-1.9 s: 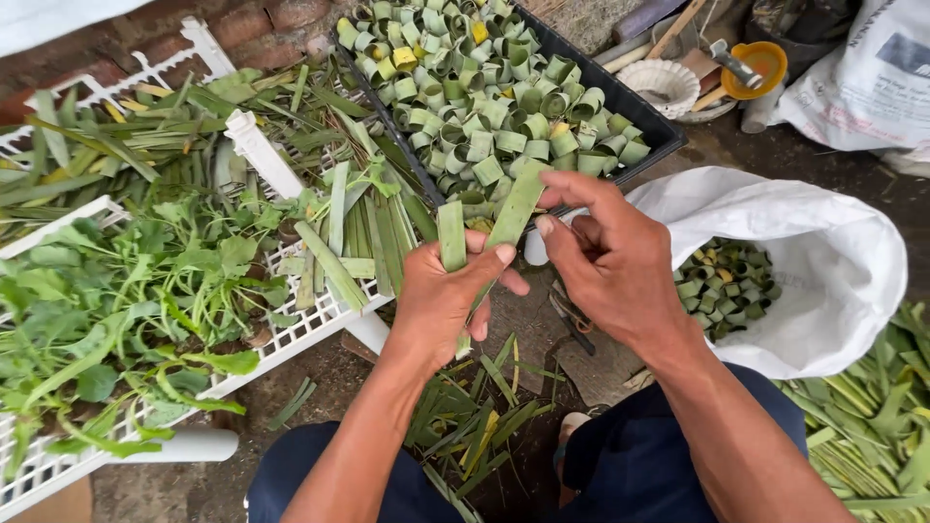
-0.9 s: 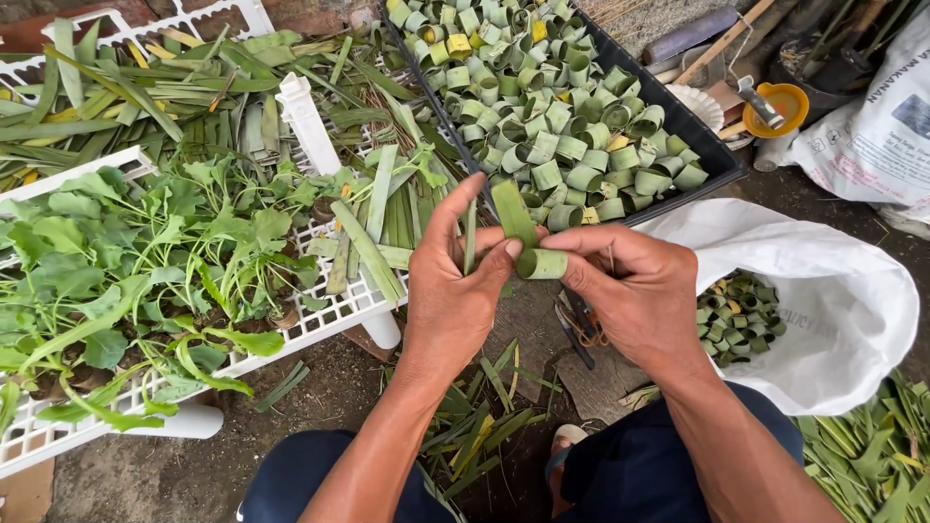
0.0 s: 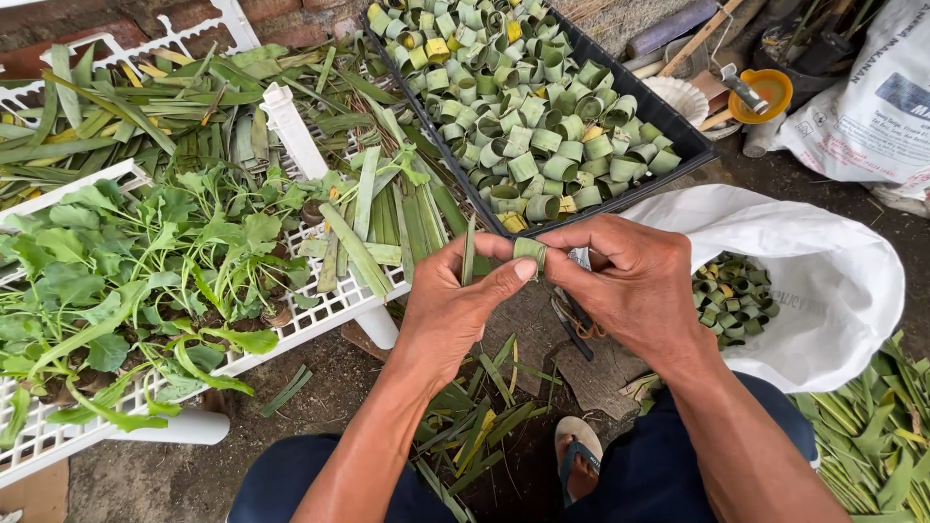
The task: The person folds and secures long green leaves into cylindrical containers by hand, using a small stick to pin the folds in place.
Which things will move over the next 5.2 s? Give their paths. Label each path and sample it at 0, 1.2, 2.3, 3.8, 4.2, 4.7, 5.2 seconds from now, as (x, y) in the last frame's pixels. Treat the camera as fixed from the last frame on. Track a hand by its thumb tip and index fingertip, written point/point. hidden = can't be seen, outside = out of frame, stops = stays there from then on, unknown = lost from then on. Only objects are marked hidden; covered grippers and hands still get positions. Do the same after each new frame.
green leaf strip: (529, 254) (508, 222) (521, 247) (627, 191) hidden hidden hidden
green leaf strip: hidden hidden hidden hidden hidden (508, 266) (509, 324)
bunch of green leaf strips: (468, 254) (495, 267) (466, 271) (582, 204) (519, 147) (483, 262) (485, 274)
left hand: (530, 272)/(516, 262) (499, 260)/(497, 227) (502, 258)/(510, 252) (617, 207)/(619, 199) (546, 99)/(547, 90) (541, 254)/(536, 242) (533, 282)/(552, 287)
right hand: (540, 249)/(544, 238) (528, 253)/(517, 234) (541, 257)/(531, 246) (661, 206)/(647, 205) (738, 203)/(730, 192) (627, 269)/(634, 226) (556, 276)/(543, 237)

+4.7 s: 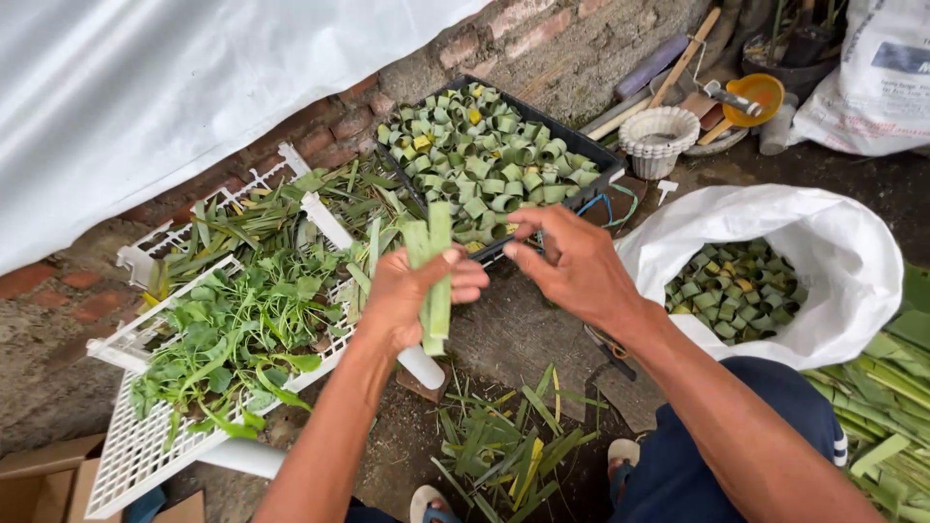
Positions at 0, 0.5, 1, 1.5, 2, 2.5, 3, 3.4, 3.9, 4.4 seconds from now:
green leaf strip: (440, 269) (453, 312) (460, 305) (429, 268) (459, 269) (462, 274) (446, 260) (441, 260) (436, 254) (414, 233)
bunch of green leaf strips: (421, 269) (437, 282) (422, 294) (390, 284) (421, 286) (419, 283) (410, 279) (417, 287) (440, 298) (424, 285)
left hand: (456, 255)/(463, 251) (464, 279)/(483, 281) (461, 294)/(458, 308) (424, 279)/(412, 247) (447, 277)/(446, 247) (459, 288)/(454, 278) (442, 265)/(445, 254) (440, 270)/(438, 254) (437, 281)/(438, 252) (423, 257)/(421, 235)
right hand: (514, 253)/(507, 223) (485, 273)/(458, 245) (482, 259)/(452, 251) (442, 285)/(415, 274) (457, 267)/(457, 251) (468, 265)/(458, 260) (468, 255)/(447, 239) (458, 274)/(446, 260) (451, 268)/(439, 254) (433, 242)/(418, 232)

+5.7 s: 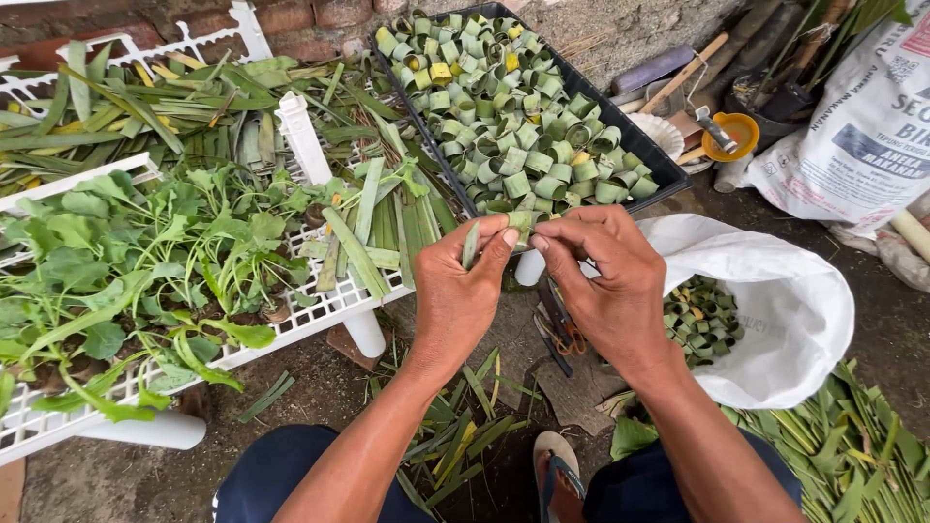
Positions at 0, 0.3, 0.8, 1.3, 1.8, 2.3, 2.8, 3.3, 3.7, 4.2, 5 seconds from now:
green leaf strip: (520, 225) (510, 222) (504, 228) (505, 226) (510, 232) (522, 258) (526, 260) (524, 274) (521, 277) (529, 248) (516, 164)
bunch of green leaf strips: (471, 247) (478, 255) (466, 260) (480, 263) (500, 276) (469, 260) (471, 256) (469, 259) (470, 263) (516, 272) (499, 246)
thin pinning stick: (639, 291) (658, 294) (642, 301) (639, 300) (645, 302) hidden hidden hidden hidden hidden hidden
left hand: (507, 239)/(508, 221) (501, 235)/(506, 215) (491, 237)/(498, 218) (495, 241)/(502, 220) (499, 262)/(517, 237) (507, 268)/(517, 258) (508, 272)/(517, 256) (504, 284)/(511, 273) (503, 287)/(514, 277) (517, 271)/(532, 265) (533, 170)/(512, 127)
right hand: (548, 233)/(538, 216) (546, 239)/(530, 237) (525, 252)/(511, 244) (530, 254)/(518, 238) (529, 255)/(520, 242) (542, 264)/(532, 254) (548, 263)/(534, 257) (542, 271)/(526, 262) (537, 275)/(525, 270) (544, 268)/(533, 260) (614, 216)/(608, 211)

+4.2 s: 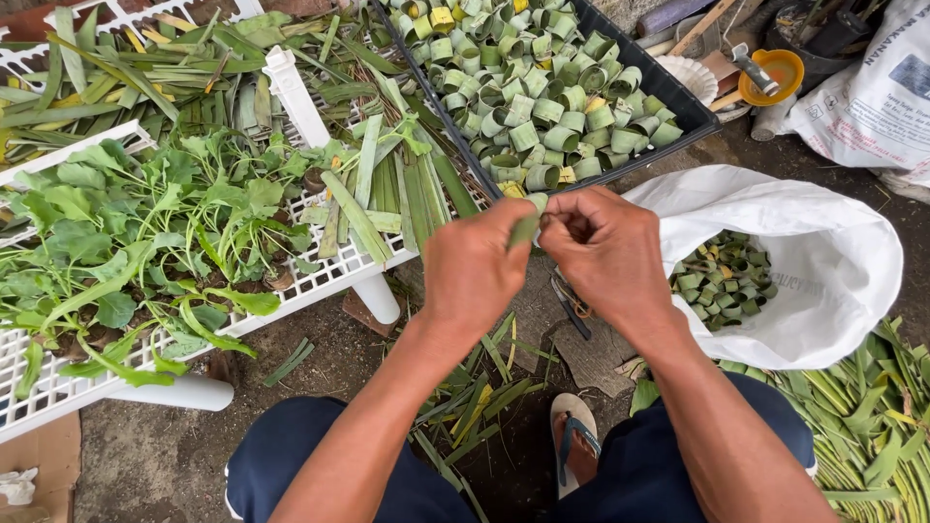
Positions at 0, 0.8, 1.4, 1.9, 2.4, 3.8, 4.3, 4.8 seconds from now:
green leaf strip: (535, 205) (521, 113) hidden hidden hidden hidden hidden hidden
green leaf strip: hidden hidden (511, 222) (539, 243) (525, 206) (514, 195) (525, 195) (530, 197)
bunch of green leaf strips: (522, 231) (502, 204) (487, 183) (496, 217) (472, 198) (452, 204) (479, 220) (468, 214)
left hand: (523, 229)/(539, 223) (540, 119)/(516, 72) (532, 189)/(541, 187) (543, 229)/(545, 228) (513, 206)/(494, 144) (516, 199)/(507, 182) (520, 208)/(515, 186) (527, 216)/(528, 196)
right hand: (551, 225)/(539, 217) (627, 164)/(621, 159) (574, 191)/(578, 155) (568, 182)/(558, 171) (536, 207)/(543, 183) (555, 213)/(535, 184) (551, 221)/(540, 197) (553, 210)/(545, 193)

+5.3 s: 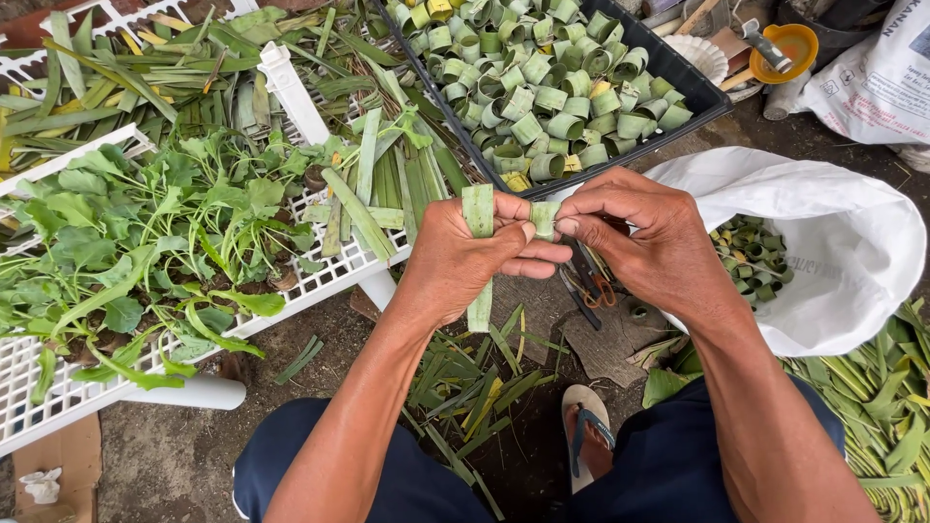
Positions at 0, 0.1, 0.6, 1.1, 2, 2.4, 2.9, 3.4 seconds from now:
green leaf strip: (545, 219) (545, 222) (546, 204) (546, 178) hidden hidden hidden hidden
bunch of green leaf strips: (480, 250) (480, 251) (481, 244) (484, 200) (490, 182) (511, 280) (564, 236) (529, 212)
left hand: (531, 232)/(541, 221) (532, 234)/(540, 223) (541, 225)/(553, 207) (544, 194)/(544, 176) (501, 109)/(525, 114) (558, 243)/(574, 232) (552, 257)/(561, 253) (511, 212)/(494, 154)
right hand: (566, 215)/(551, 209) (567, 218)/(552, 211) (566, 215)/(555, 203) (579, 196)/(569, 193) (581, 187)/(591, 147) (551, 225)/(531, 214) (594, 168)/(584, 160) (544, 216)/(546, 193)

